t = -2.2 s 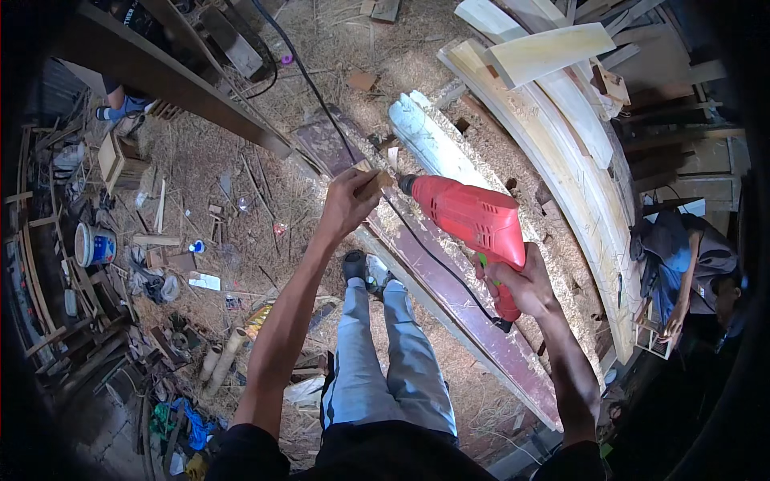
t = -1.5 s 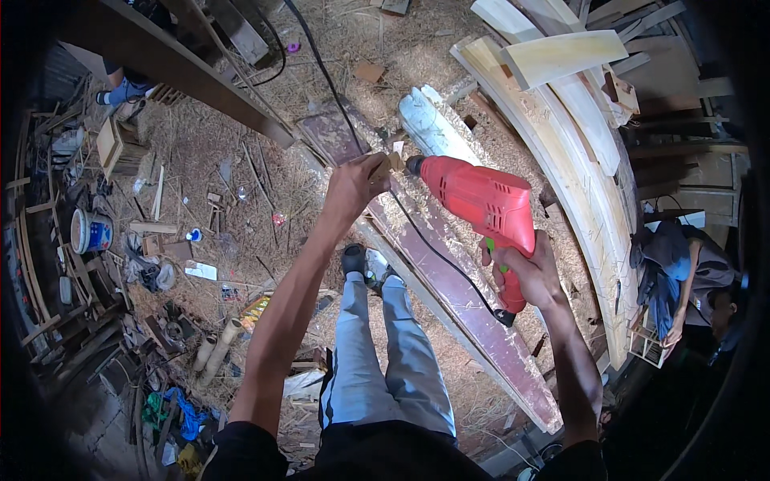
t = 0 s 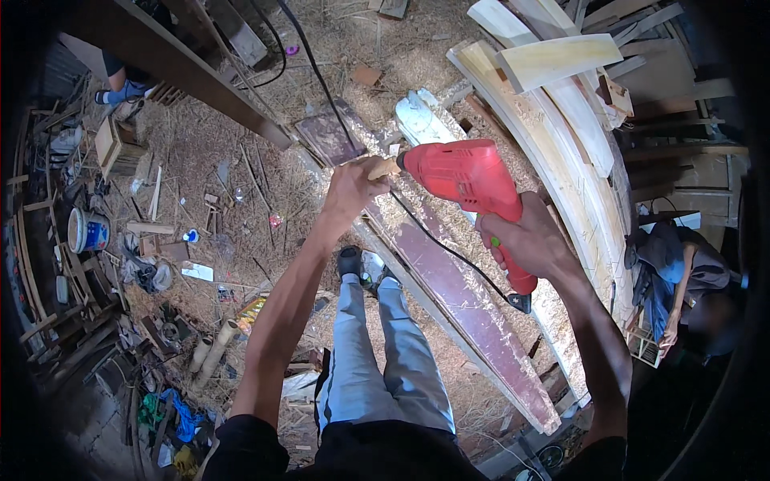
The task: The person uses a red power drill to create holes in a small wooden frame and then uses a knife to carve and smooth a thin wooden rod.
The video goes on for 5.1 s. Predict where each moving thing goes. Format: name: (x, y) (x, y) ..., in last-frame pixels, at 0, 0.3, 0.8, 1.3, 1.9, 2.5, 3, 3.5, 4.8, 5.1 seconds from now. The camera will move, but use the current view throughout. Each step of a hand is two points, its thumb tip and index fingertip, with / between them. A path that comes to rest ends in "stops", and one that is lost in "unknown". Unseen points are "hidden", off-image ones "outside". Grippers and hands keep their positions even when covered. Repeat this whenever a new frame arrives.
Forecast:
red power drill: (467, 177) (464, 174) (450, 171) (450, 171) (444, 174) (442, 174) (437, 171) (432, 168) (452, 174) (450, 176)
small wooden frame with bars: (383, 170) (381, 168) (377, 172) (380, 169) (368, 169) stops
left hand: (386, 187)/(385, 169) (384, 186)/(385, 168) (385, 188)/(385, 167) (386, 188)/(386, 170) (375, 164)/(362, 160) (374, 168)/(363, 163) stops
right hand: (484, 226)/(492, 238) (482, 222)/(489, 233) (469, 216)/(477, 230) (466, 218)/(476, 231) (457, 219)/(470, 232) (455, 218)/(466, 232) (445, 216)/(461, 233) (441, 213)/(457, 232) (465, 225)/(469, 235) (464, 225)/(469, 236)

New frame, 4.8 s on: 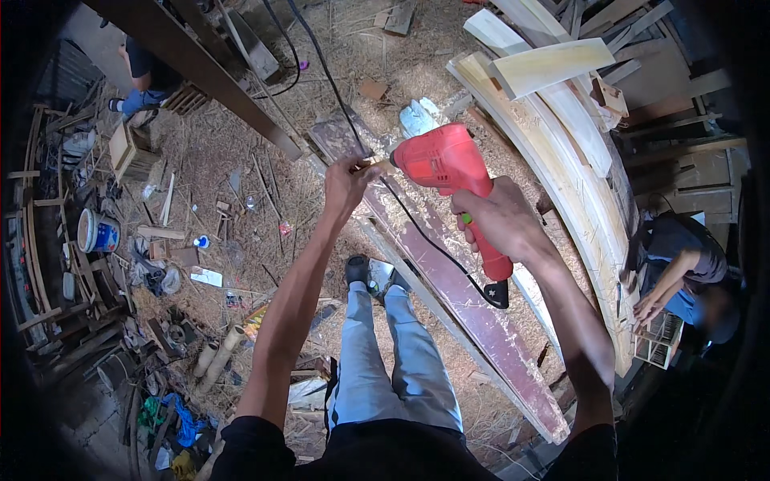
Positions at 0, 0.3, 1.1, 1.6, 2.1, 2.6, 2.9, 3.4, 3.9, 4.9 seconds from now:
red power drill: (446, 162) (445, 163) (445, 162) (439, 163) (428, 164) (425, 162) (425, 162) (428, 165) (429, 163) (498, 165)
left hand: (377, 170)/(365, 166) (378, 171)/(364, 165) (379, 170)/(365, 166) (378, 171)/(366, 166) (378, 169)/(366, 166) (375, 170)/(363, 165) (375, 170)/(362, 166) (376, 170)/(364, 168) (376, 168)/(364, 165) (334, 140)/(361, 142)
right hand: (460, 206)/(465, 218) (459, 206)/(465, 218) (459, 206)/(465, 219) (450, 204)/(459, 219) (437, 201)/(452, 220) (433, 198)/(450, 218) (431, 195)/(448, 217) (432, 199)/(450, 217) (437, 198)/(455, 218) (485, 208)/(485, 209)

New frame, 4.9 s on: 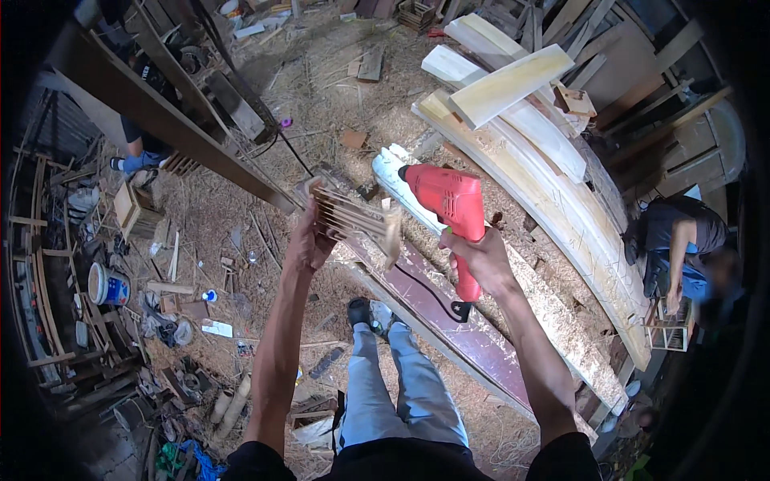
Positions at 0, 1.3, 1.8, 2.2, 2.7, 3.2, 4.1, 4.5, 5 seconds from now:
red power drill: (450, 198) (424, 189) (443, 201) (441, 218) (419, 215) (418, 201) (413, 196) (399, 194) (396, 193)
small wooden frame with bars: (355, 221) (391, 247) (367, 219) (365, 219) (364, 203) (362, 198) stops
left hand: (308, 198)/(333, 196) (394, 260)/(387, 245) (364, 227)/(364, 218) (363, 223)/(360, 217) (360, 208)/(360, 204) (356, 202)/(357, 197) stops
right hand: (442, 239)/(445, 239) (418, 228)/(413, 234) (447, 236)/(443, 246) (455, 265)/(455, 263) (435, 254)/(442, 262) (434, 243)/(436, 243) (430, 236)/(437, 242) (415, 227)/(425, 235) (411, 228)/(424, 237)

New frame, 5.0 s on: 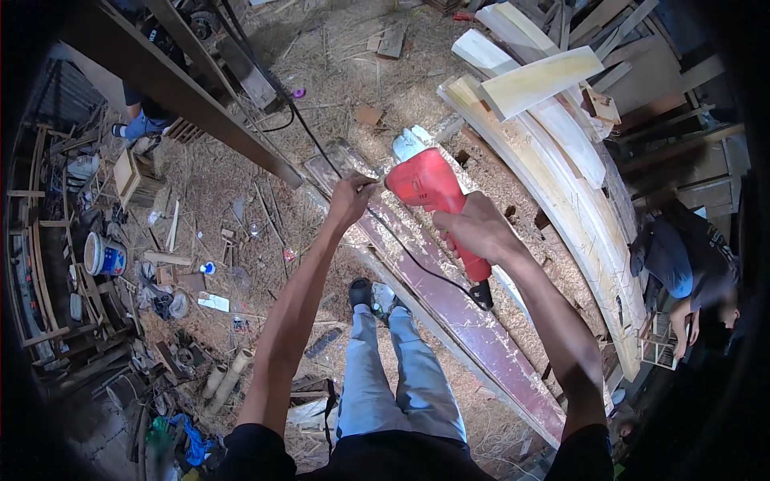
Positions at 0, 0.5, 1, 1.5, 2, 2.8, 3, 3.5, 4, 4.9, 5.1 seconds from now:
red power drill: (428, 184) (445, 192) (438, 224) (358, 206) (361, 199) (382, 204) (382, 204) (382, 204) (382, 204) hidden hidden
small wooden frame with bars: (374, 183) (386, 184) (335, 207) (319, 247) (332, 254) (331, 298) (341, 306) (341, 396) (357, 409) stops
left hand: (372, 188)/(372, 182) (382, 190)/(380, 185) (296, 217)/(302, 205) (284, 248)/(292, 245) (300, 262)/(306, 256) (302, 309)/(308, 303) (315, 318)/(322, 311) (333, 415)/(333, 402) (362, 434)/(355, 422) (350, 412)/(350, 412) (352, 413)/(353, 411)
right hand: (440, 223)/(450, 232) (454, 230)/(460, 240) (459, 262)/(467, 242) (392, 214)/(388, 204) (389, 231)/(387, 197) (371, 244)/(369, 236) (357, 285)/(350, 273) (341, 384)/(328, 374) (346, 392)/(345, 386) (327, 401)/(322, 399) (322, 400)/(318, 396)

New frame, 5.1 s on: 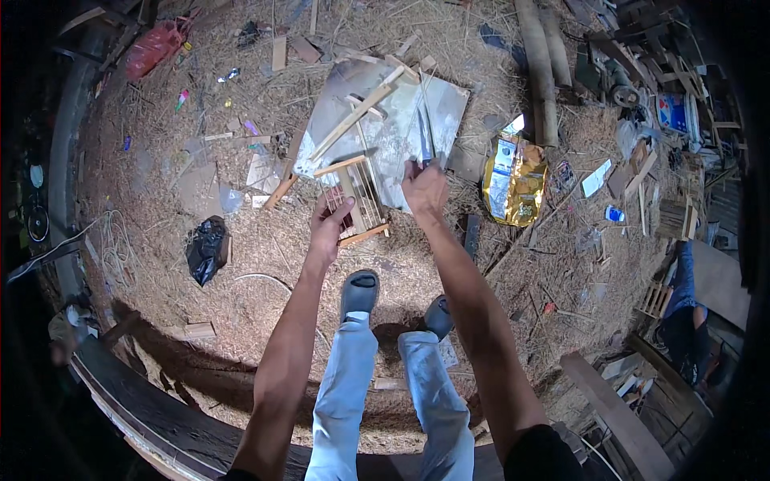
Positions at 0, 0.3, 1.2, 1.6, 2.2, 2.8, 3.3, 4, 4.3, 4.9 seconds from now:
small wooden frame with bars: (353, 201) (350, 205) (345, 201) (334, 197) (225, 385) hidden hidden hidden hidden hidden
knife with black handle: (425, 144) (423, 148) (399, 142) (405, 169) hidden hidden hidden hidden hidden hidden
thin wooden rod: (431, 130) (431, 130) hidden hidden (561, 389) hidden hidden hidden hidden hidden
left hand: (350, 201)/(343, 191) (348, 205)/(341, 193) (345, 201)/(338, 188) (332, 199)/(324, 182) (240, 405)/(206, 339) unknown
right hand: (414, 168)/(425, 169) (413, 169)/(422, 169) (394, 164)/(400, 170) (378, 162)/(381, 170) outside/(527, 467) unknown

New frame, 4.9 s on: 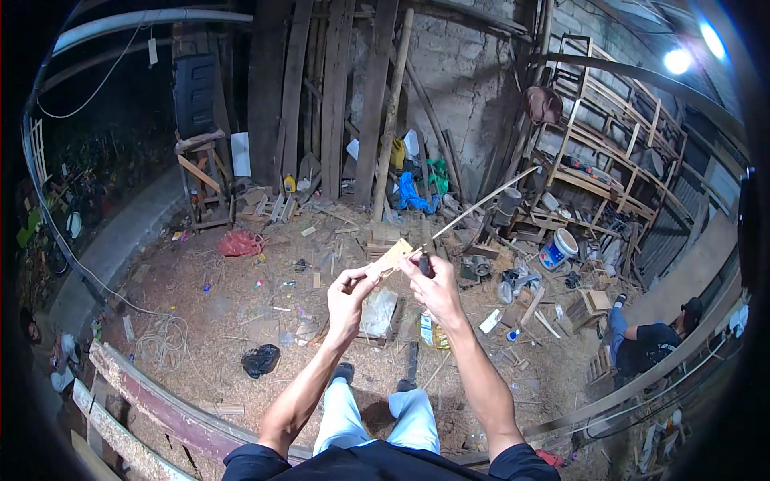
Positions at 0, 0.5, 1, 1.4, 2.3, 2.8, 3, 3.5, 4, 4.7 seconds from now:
small wooden frame with bars: (389, 261) (390, 269) (393, 265) (393, 259) (408, 288) (418, 267) (421, 267) (410, 254) (398, 242) (405, 247)
knife with black handle: (425, 251) (415, 248) (407, 242) (426, 250) (436, 264) (468, 230) (470, 230) (436, 254) (409, 264) (408, 264)
thin wooden rod: (464, 215) (476, 223) (481, 207) (435, 191) (396, 199) (435, 199) (439, 198) (409, 191) (362, 173) (374, 178)
left hand: (377, 281)/(371, 272) (382, 297)/(370, 280) (389, 292)/(378, 275) (390, 266)/(385, 261) (403, 286)/(400, 284) (407, 295)/(404, 292) (402, 292)/(403, 289) (391, 291)/(394, 287) (385, 291)/(389, 285) (391, 296)/(394, 292)
right hand: (402, 264)/(401, 268) (399, 270)/(399, 270) (403, 267)/(406, 268) (405, 264)/(409, 264) (415, 266)/(412, 271) (435, 243)/(430, 246) (436, 241)/(431, 244) (413, 263)/(413, 263) (401, 286)/(402, 284) (402, 284)/(405, 282)

